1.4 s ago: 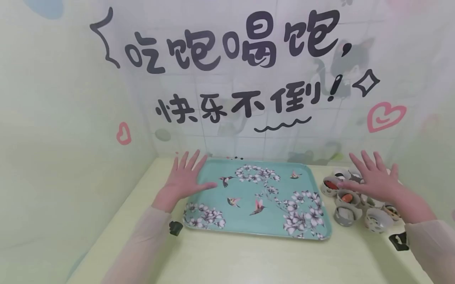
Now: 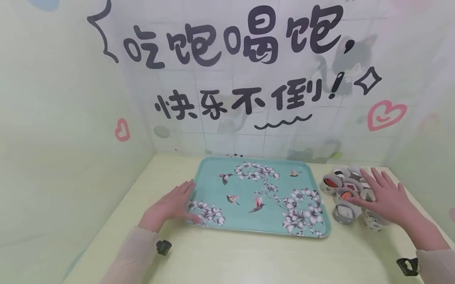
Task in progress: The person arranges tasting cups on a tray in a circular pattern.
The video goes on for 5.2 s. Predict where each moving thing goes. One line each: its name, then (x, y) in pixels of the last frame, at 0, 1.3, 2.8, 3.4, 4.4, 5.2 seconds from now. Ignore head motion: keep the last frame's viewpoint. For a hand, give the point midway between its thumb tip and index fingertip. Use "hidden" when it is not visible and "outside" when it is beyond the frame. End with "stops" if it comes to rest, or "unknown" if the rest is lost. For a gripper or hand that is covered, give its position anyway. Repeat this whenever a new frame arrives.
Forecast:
left hand: (192, 201) (191, 209) (200, 205) stops
right hand: (347, 183) (357, 190) (377, 198) (387, 200) (390, 204) (385, 205)

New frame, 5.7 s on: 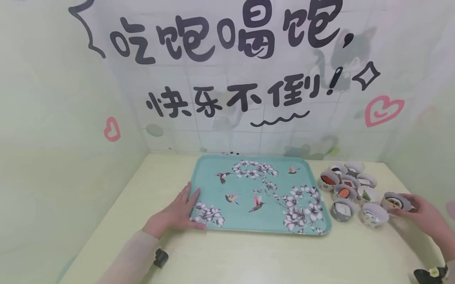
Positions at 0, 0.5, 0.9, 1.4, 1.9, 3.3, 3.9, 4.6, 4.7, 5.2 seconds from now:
paper tasting cup with dark maki roll: (395, 204) (399, 202) (399, 200) (393, 192) (379, 185) (341, 169) (325, 167) (313, 164) (310, 164) (297, 161)
right hand: (387, 202) (394, 200) (393, 197) (385, 191) (370, 184) (331, 168) (316, 165) (303, 162) (300, 162) (289, 160)

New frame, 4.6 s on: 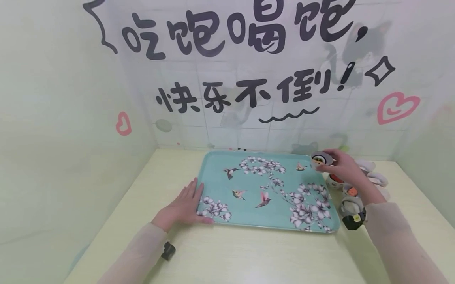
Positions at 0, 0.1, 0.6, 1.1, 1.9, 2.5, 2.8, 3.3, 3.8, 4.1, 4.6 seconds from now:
paper tasting cup with dark maki roll: (322, 162) (319, 161) (305, 159) (292, 155) (274, 154) (266, 156) stops
right hand: (311, 160) (309, 159) (297, 157) (285, 154) (266, 153) (259, 156) (258, 157) (258, 156) (261, 153) (264, 152) (272, 152)

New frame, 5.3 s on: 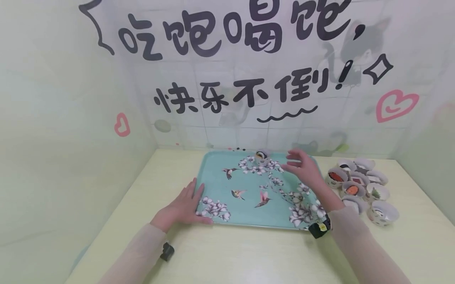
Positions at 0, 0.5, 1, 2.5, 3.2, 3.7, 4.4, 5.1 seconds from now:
right hand: (279, 158) (289, 164) (306, 169) (371, 190) (391, 200) (387, 205) (382, 209) (375, 209)

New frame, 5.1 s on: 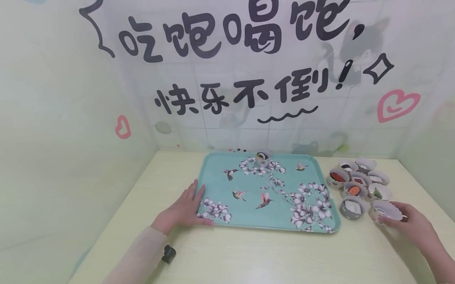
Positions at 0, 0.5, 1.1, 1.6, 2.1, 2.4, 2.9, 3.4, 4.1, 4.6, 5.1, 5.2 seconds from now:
paper tasting cup with white sushi: (385, 213) (386, 213) (389, 210) (387, 202) (386, 194) (381, 189) (369, 184) (358, 181) (344, 177) (338, 175) (328, 170) (324, 168)
right hand: (377, 209) (378, 209) (381, 205) (379, 200) (378, 192) (372, 186) (360, 181) (350, 178) (337, 174) (331, 172) (318, 167) (315, 165)

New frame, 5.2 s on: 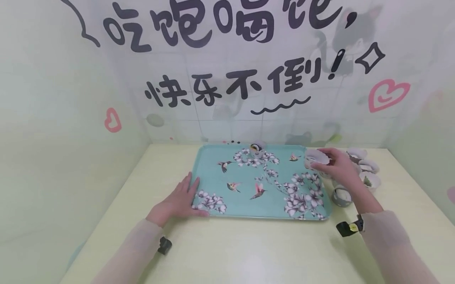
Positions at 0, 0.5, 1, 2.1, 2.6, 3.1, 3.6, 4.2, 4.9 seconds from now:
paper tasting cup with white sushi: (316, 159) (303, 155) (295, 153) (278, 153) (275, 155) (273, 155) stops
right hand: (307, 157) (294, 152) (287, 152) (272, 151) (269, 153) (267, 153) (266, 153) (271, 152) (279, 155)

